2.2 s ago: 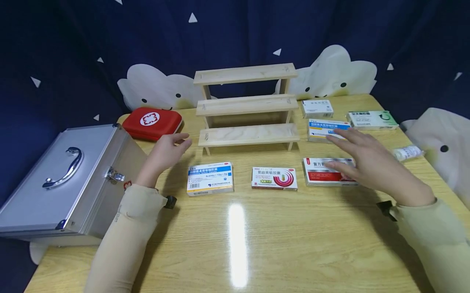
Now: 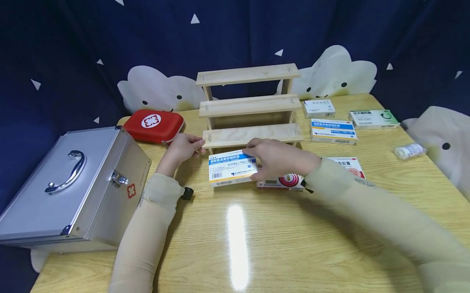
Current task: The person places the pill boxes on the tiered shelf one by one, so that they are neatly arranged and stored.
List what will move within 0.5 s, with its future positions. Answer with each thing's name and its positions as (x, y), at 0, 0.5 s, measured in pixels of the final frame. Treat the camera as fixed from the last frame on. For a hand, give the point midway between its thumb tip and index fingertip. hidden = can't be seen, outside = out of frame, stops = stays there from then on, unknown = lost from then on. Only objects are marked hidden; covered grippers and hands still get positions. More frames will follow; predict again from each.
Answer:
blue and white pill box: (233, 167) (247, 137)
right hand: (248, 165) (264, 136)

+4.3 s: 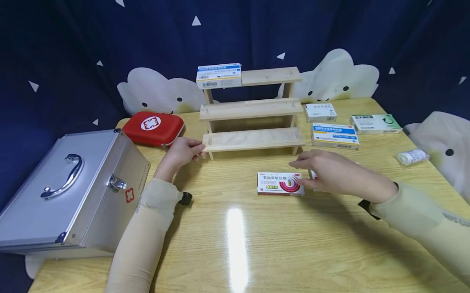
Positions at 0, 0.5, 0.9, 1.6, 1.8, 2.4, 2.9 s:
white pill box with magenta swirl: (280, 183) (280, 183) (280, 183) (281, 181) (285, 176) (293, 117) (287, 73)
right hand: (296, 174) (298, 182) (296, 185) (299, 183) (303, 176) (313, 121) (307, 74)

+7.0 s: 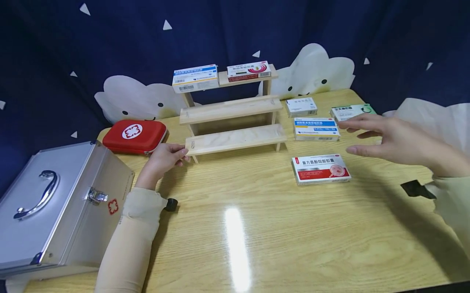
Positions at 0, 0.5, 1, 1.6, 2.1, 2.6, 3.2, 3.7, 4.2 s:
red and white pill box: (321, 168) (321, 168) (321, 168) (321, 169) (320, 169) (320, 169) (316, 158) (296, 141) (254, 121)
right hand: (345, 140) (348, 163) (341, 168) (338, 168) (338, 168) (338, 170) (335, 159) (315, 140) (273, 118)

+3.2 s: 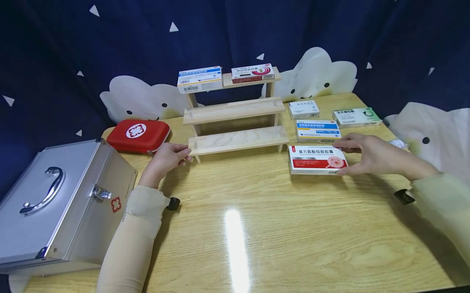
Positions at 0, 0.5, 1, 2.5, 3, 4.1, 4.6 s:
red and white pill box: (318, 160) (298, 143) (257, 122) (207, 111) stops
right hand: (337, 161) (317, 142) (276, 119) (226, 113) (223, 108) (263, 98) (307, 97)

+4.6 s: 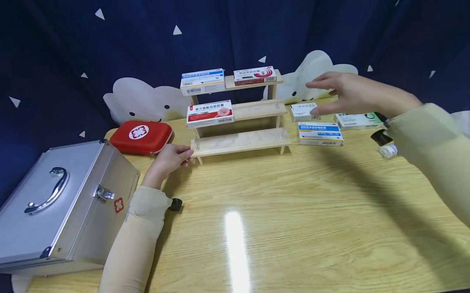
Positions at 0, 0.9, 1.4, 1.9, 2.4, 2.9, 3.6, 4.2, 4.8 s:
blue and white pill box: (320, 133) (320, 133) (320, 133) (321, 133) (318, 133) (319, 134) (329, 138) (332, 151) (324, 151)
right hand: (309, 99) (345, 116) (341, 127) (333, 130) (330, 133) (331, 134) (341, 138) (346, 148) (341, 149)

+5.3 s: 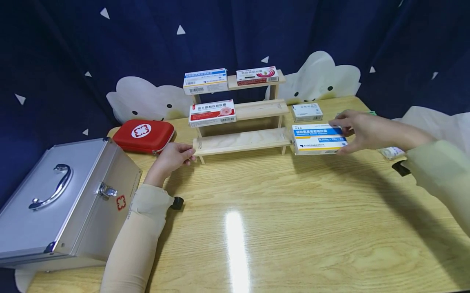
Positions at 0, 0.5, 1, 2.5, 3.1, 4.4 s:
blue and white pill box: (319, 138) (302, 120) (285, 108) (265, 106) stops
right hand: (335, 139) (317, 121) (299, 107) (279, 105) (278, 105) (316, 98)

